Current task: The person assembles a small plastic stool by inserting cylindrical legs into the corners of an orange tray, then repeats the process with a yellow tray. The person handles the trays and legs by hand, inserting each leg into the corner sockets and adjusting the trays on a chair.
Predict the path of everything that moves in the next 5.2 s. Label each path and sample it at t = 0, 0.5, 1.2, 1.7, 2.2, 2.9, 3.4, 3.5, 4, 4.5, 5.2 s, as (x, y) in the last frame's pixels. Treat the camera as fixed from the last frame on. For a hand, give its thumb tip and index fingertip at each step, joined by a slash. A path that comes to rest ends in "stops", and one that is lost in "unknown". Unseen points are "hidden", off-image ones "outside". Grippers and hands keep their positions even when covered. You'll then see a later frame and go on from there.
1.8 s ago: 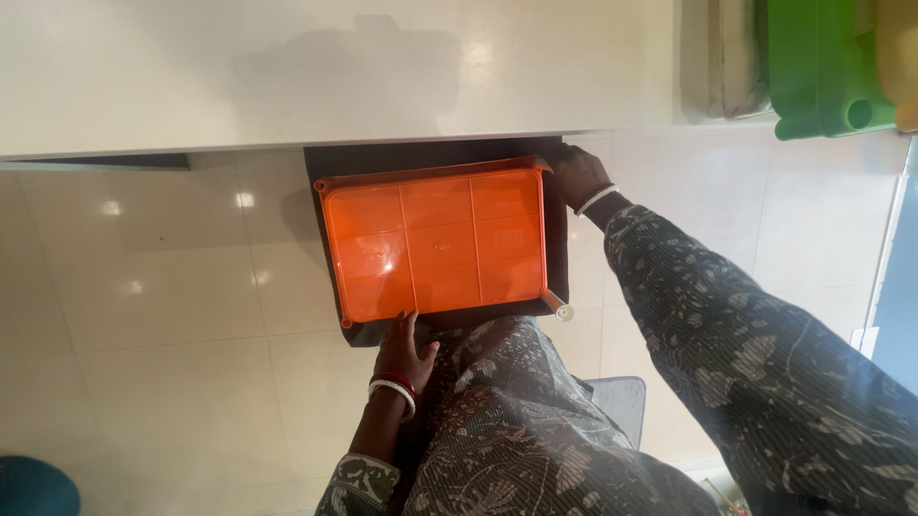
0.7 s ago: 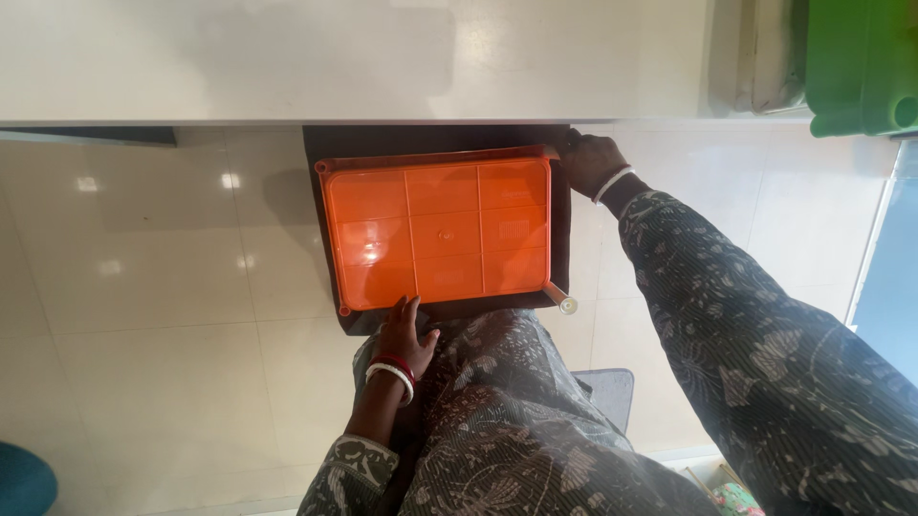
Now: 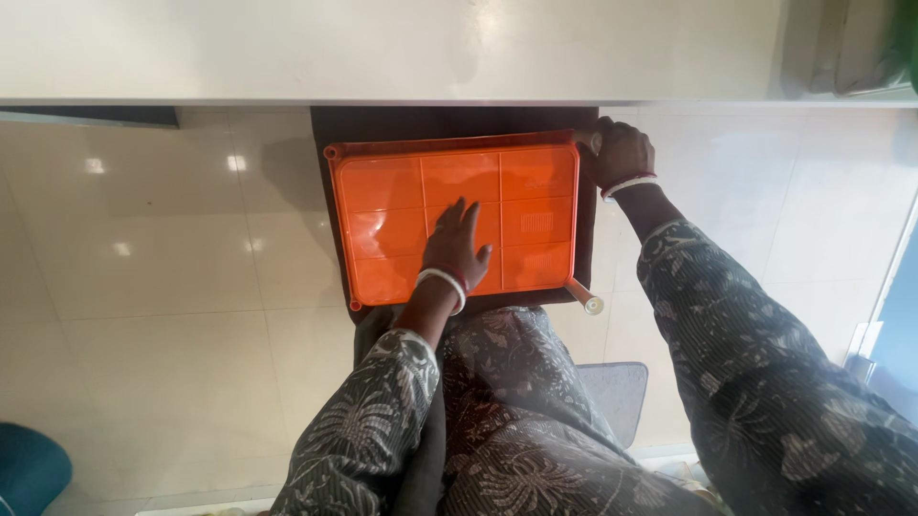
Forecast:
orange plastic tray: (453, 215) (453, 215) (463, 197) (488, 183) (470, 198) (462, 213) (446, 206) (449, 207) (443, 212) (453, 202) (569, 272)
cream cylindrical leg: (590, 140) (602, 162) (597, 150) (594, 141) (594, 145) (595, 160) (598, 147) (599, 145) (603, 147) (604, 144) (769, 231)
left hand: (489, 247)/(472, 202) (588, 128)/(592, 115) (571, 146)/(574, 144) (598, 155)/(588, 131) (578, 150)/(571, 132) (576, 156)/(562, 144) (589, 146)/(570, 143) (582, 134)/(565, 136) (571, 148)/(557, 146) (585, 136)/(572, 127) outside
right hand: (579, 145)/(583, 131) (582, 168)/(587, 146) (607, 140)/(591, 129) (583, 160)/(590, 140) (586, 155)/(593, 144) (586, 173)/(586, 159) (566, 157)/(595, 154) (575, 154)/(596, 150) (600, 154)/(595, 164) (599, 148)/(593, 159) outside

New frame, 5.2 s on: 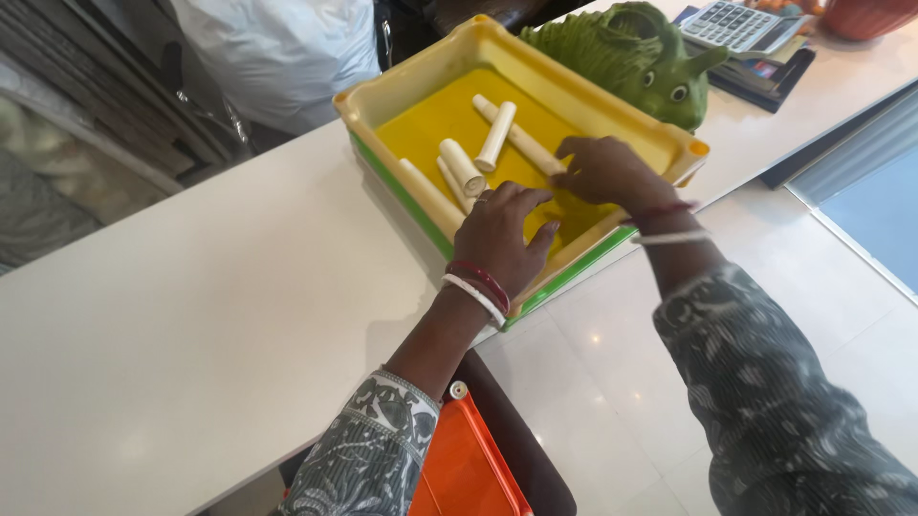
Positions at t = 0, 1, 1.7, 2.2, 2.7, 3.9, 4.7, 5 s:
orange plastic tray: (462, 470) (462, 470) (462, 470) (462, 470) (462, 470) (462, 470) (434, 429) (445, 425)
cream cylindrical leg: (462, 166) (515, 172) outside outside (365, 478) (365, 444) hidden hidden
left hand: (555, 222)/(548, 196) (524, 175)/(512, 151) (397, 502)/(390, 486) outside (385, 478)/(382, 476) (395, 436)/(393, 427) (398, 419)/(401, 414) (405, 425)/(406, 417)
right hand: (549, 177)/(556, 155) (532, 185)/(507, 141) outside/(407, 476) outside/(410, 513) (391, 483)/(384, 461) (396, 438)/(397, 421) (387, 425)/(396, 424) (384, 429)/(392, 428)

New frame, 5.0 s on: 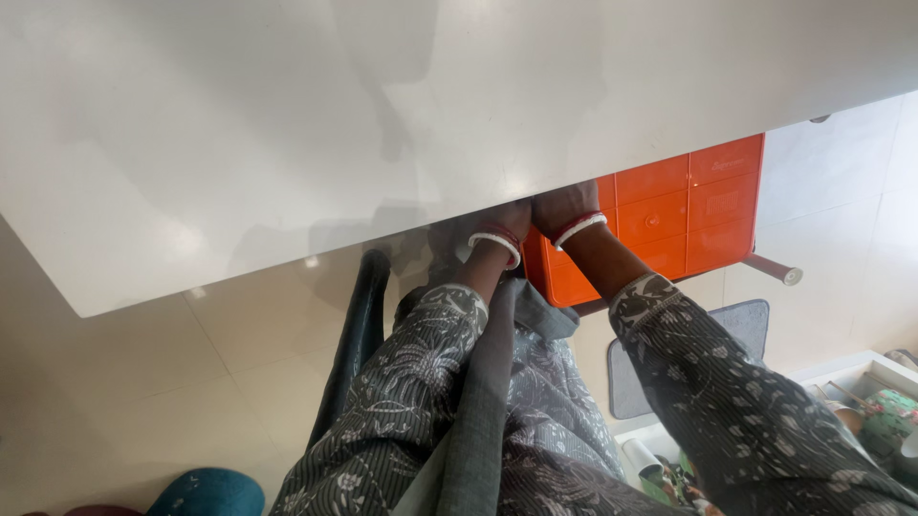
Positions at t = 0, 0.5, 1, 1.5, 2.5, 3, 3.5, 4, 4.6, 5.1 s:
orange plastic tray: (648, 218) (655, 219) (659, 231) (637, 249) (623, 199) (674, 217) stops
left hand: (525, 196)/(522, 188) (527, 188)/(523, 180) (527, 184)/(519, 191) (530, 180)/(517, 181) (540, 257)/(515, 224) (672, 233)/(654, 189) outside outside outside outside
right hand: (539, 190)/(543, 193) (537, 186)/(542, 188) (550, 189)/(552, 186) (541, 197)/(554, 176) (621, 271)/(644, 275) (679, 228)/(682, 193) outside outside outside (909, 128)/outside

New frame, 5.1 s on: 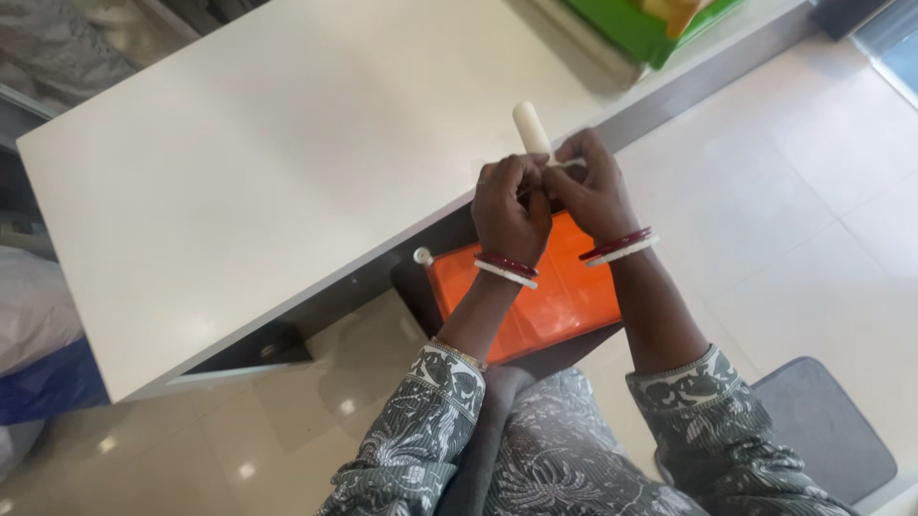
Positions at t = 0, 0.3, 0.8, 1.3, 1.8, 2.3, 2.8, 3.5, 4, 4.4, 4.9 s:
cream cylindrical leg: (534, 133) (493, 271) (497, 357) (499, 359) (502, 361) (500, 361) (499, 361) (501, 352) (510, 347) (504, 350) (506, 341)
left hand: (532, 183)/(536, 180) (510, 298)/(504, 290) (509, 385)/(495, 367) (503, 392)/(503, 365) (502, 399)/(500, 367) (504, 396)/(498, 370) (501, 392)/(493, 362) (503, 395)/(483, 348) (499, 390)/(476, 345) (495, 392)/(474, 351) (474, 362)/(461, 349)
right hand: (548, 168)/(563, 158) (507, 281)/(518, 278) (503, 363)/(515, 359) (501, 371)/(513, 369) (500, 370)/(512, 368) (499, 371)/(511, 369) (498, 365)/(510, 364) (501, 368)/(502, 359) (504, 365)/(505, 352) (504, 360)/(503, 346) (506, 351)/(508, 337)

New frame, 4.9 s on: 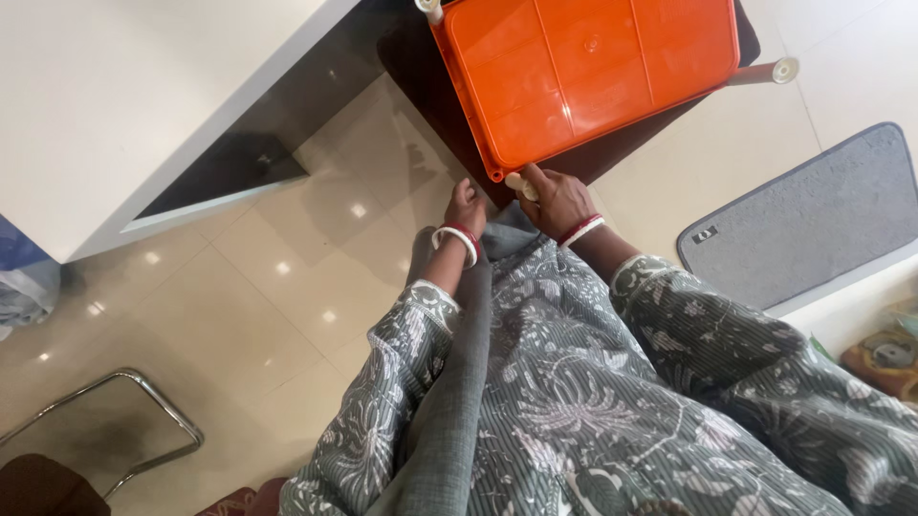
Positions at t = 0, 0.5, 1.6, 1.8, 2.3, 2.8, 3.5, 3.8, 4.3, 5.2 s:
orange plastic tray: (588, 60) (575, 67) (563, 56) (575, 50) (573, 54) (570, 46) (578, 53) stops
cream cylindrical leg: (519, 185) (495, 197) (571, 183) (586, 178) (586, 182) (588, 190) stops
left hand: (480, 197)/(464, 180) (472, 177)/(471, 171) (516, 156)/(526, 148) (531, 153)/(533, 143) (531, 154)/(527, 146) (532, 153)/(528, 146) (536, 158)/(533, 151) (541, 163)/(536, 155) (539, 161)/(535, 152) (533, 155)/(537, 151)
right hand: (519, 195)/(523, 178) (494, 211)/(490, 191) (561, 212)/(564, 192) (579, 212)/(582, 186) (583, 226)/(588, 200) (579, 234)/(584, 199) (572, 240)/(578, 205) (589, 217)/(605, 210) (583, 228)/(595, 199) (588, 233)/(597, 209)

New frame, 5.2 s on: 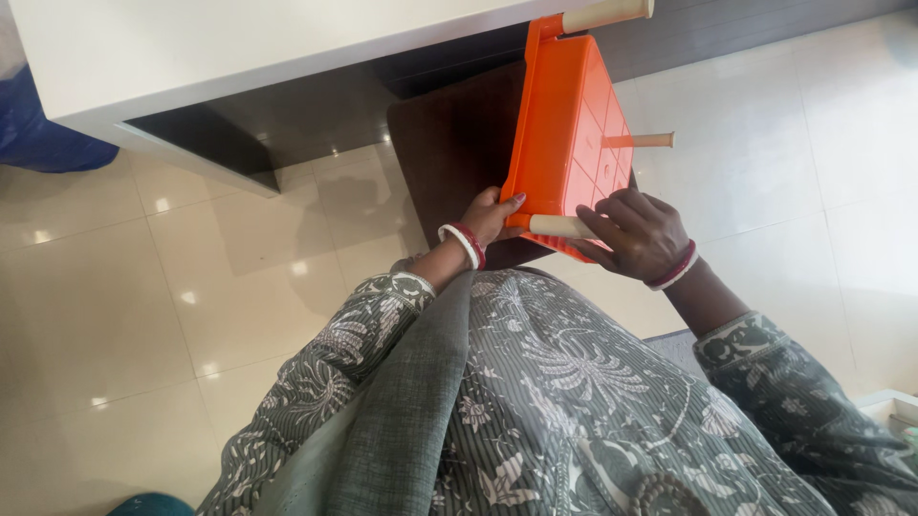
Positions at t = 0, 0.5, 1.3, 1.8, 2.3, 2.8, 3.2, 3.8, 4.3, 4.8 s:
orange plastic tray: (568, 136) (561, 135) (564, 130) (562, 128) (565, 129) (569, 127) (573, 137) (603, 176) (689, 187) (591, 205)
cream cylindrical leg: (564, 226) (548, 216) (548, 213) (555, 207) (560, 203) (553, 201) (585, 197) (541, 291) hidden hidden
left hand: (520, 195)/(520, 200) (510, 185)/(513, 192) (509, 183)/(513, 190) (517, 181)/(522, 187) (517, 178)/(522, 187) (512, 175)/(517, 184) (531, 181)/(527, 180) (538, 201)/(536, 169) (486, 152)/(447, 135) (430, 189)/(416, 172)
right hand: (575, 234)/(587, 214) (571, 188)/(589, 216) (568, 185)/(588, 211) (572, 190)/(605, 206) (572, 191)/(594, 188) (576, 177)/(598, 199) (614, 161)/(660, 125) (575, 159)/(657, 109) (826, 270)/(880, 181) (733, 247)/(736, 204)

